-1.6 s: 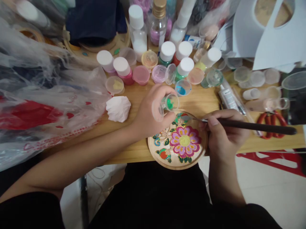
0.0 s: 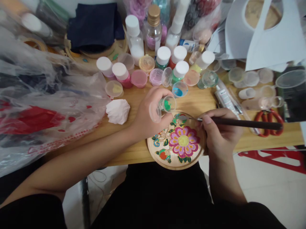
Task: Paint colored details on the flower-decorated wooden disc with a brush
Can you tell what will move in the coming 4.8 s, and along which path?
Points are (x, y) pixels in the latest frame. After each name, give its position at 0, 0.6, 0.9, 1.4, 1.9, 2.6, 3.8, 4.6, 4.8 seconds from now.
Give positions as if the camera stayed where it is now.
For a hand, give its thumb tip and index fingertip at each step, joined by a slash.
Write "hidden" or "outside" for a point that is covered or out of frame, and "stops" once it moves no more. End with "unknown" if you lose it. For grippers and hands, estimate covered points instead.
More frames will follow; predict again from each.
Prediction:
dark-handled painting tool: (235, 123) (236, 123) (237, 122) (245, 123) (218, 127) (210, 122) (218, 114) (236, 112) (245, 111)
right hand: (202, 116)/(203, 118) (203, 115)/(205, 120) (205, 115)/(205, 119) (213, 113)/(215, 117) (191, 120)/(187, 117) (186, 116)/(181, 114) (191, 112)/(191, 109) (204, 109)/(208, 107) (210, 112)/(211, 114)

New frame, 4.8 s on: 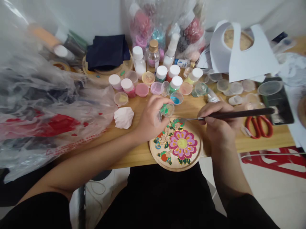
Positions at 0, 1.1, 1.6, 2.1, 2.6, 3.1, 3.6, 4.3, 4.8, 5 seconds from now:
dark-handled painting tool: (229, 114) (220, 111) (218, 111) (221, 111) (220, 111) (221, 111) (221, 111) (224, 111) (207, 121) (210, 120)
right hand: (202, 117)/(203, 117) (197, 110)/(198, 115) (196, 110)/(196, 116) (197, 109)/(198, 116) (197, 109)/(200, 116) (198, 110)/(199, 116) (198, 110)/(199, 116) (203, 108)/(203, 114) (186, 119)/(186, 115) (186, 119)/(187, 115)

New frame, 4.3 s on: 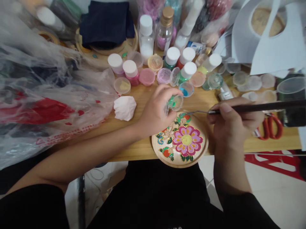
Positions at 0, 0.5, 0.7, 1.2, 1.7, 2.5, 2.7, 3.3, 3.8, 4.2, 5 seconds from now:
small clear pot of green paint: (175, 103) (174, 104) (174, 105) (172, 103) (170, 102) (166, 100) (166, 97) (166, 97) (164, 97) (160, 94) (160, 99)
dark-handled painting tool: (246, 108) (222, 118) (226, 117) (219, 112) (170, 80) (166, 80) (168, 79) (175, 80) (173, 77) (160, 67) (158, 68)
clear plastic dropper: hidden (246, 117) (246, 117) (246, 117) (246, 117) (247, 121) (247, 121) (246, 56) (252, 46) outside (231, 117)
left hand: (169, 109)/(183, 96) (170, 109)/(183, 97) (170, 109)/(183, 97) (169, 110)/(180, 99) (176, 97)/(172, 95) (179, 91)/(175, 100) (181, 91)/(175, 100) (175, 91)/(176, 100) (173, 91)/(175, 99) (170, 83)/(170, 94) (169, 82)/(169, 96)
right hand: (219, 103)/(218, 110) (196, 114)/(197, 109) (196, 115)/(198, 109) (194, 110)/(194, 108) (165, 95)/(167, 96) (265, 130)/(251, 129) (265, 132)/(253, 135) (285, 53)/(271, 58) (284, 45)/(275, 51) unknown

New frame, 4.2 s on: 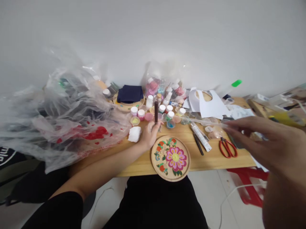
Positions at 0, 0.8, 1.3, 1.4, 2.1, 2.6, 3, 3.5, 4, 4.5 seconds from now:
dark-handled painting tool: (156, 113) (156, 114) (156, 114) (155, 114) (155, 113) (156, 114) (156, 114) (156, 114) (156, 115) (166, 116)
clear plastic dropper: (201, 122) (184, 133) (183, 134) (183, 135) (217, 143) (202, 143) (186, 143) (214, 139) (209, 137) (207, 140)
left hand: (162, 121)/(162, 126) (161, 120)/(162, 127) (162, 120)/(162, 127) (162, 120)/(162, 127) (164, 121)/(161, 128) (163, 121)/(163, 128) (162, 121)/(162, 128) (164, 121)/(163, 128) (164, 122)/(163, 128) (167, 126)/(165, 130)
right hand: (226, 125)/(222, 126) (200, 134)/(197, 137) (200, 137)/(197, 141) (201, 139)/(199, 142) (225, 152)/(226, 153) unknown

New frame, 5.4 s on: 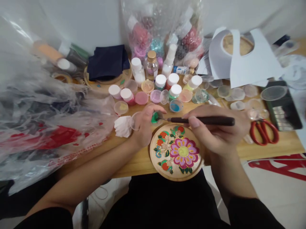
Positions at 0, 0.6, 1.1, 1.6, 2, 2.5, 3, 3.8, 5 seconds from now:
dark-handled painting tool: (197, 120) (197, 122) (195, 122) (195, 121) (200, 115) (192, 108) (194, 113) (201, 120) (193, 105)
left hand: (150, 105)/(166, 115) (151, 107)/(166, 116) (151, 107)/(166, 116) (152, 108)/(165, 116) (156, 110)/(166, 116) (156, 109)/(166, 116) (156, 110)/(166, 117) (152, 107)/(164, 117) (155, 109)/(167, 118)
right hand: (187, 118)/(183, 124) (188, 119)/(183, 124) (186, 120)/(180, 124) (189, 118)/(184, 123) (196, 113)/(190, 116) (192, 108)/(189, 109) (190, 109)/(187, 111) (192, 118)/(187, 122) (194, 97)/(195, 103)

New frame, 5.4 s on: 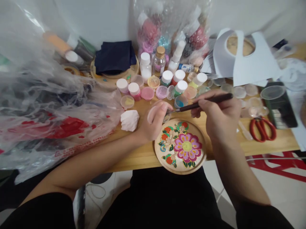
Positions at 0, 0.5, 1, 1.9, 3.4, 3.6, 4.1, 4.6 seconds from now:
dark-handled painting tool: (199, 104) (204, 118) (199, 116) (217, 121) (222, 132) (223, 132) (224, 134) (227, 140)
right hand: (196, 98)/(197, 104) (206, 114)/(204, 114) (200, 112)/(198, 114) (224, 118)/(220, 119) (226, 130)/(225, 130) (225, 130)/(225, 130) (224, 132)/(223, 131) (223, 136)/(223, 133)

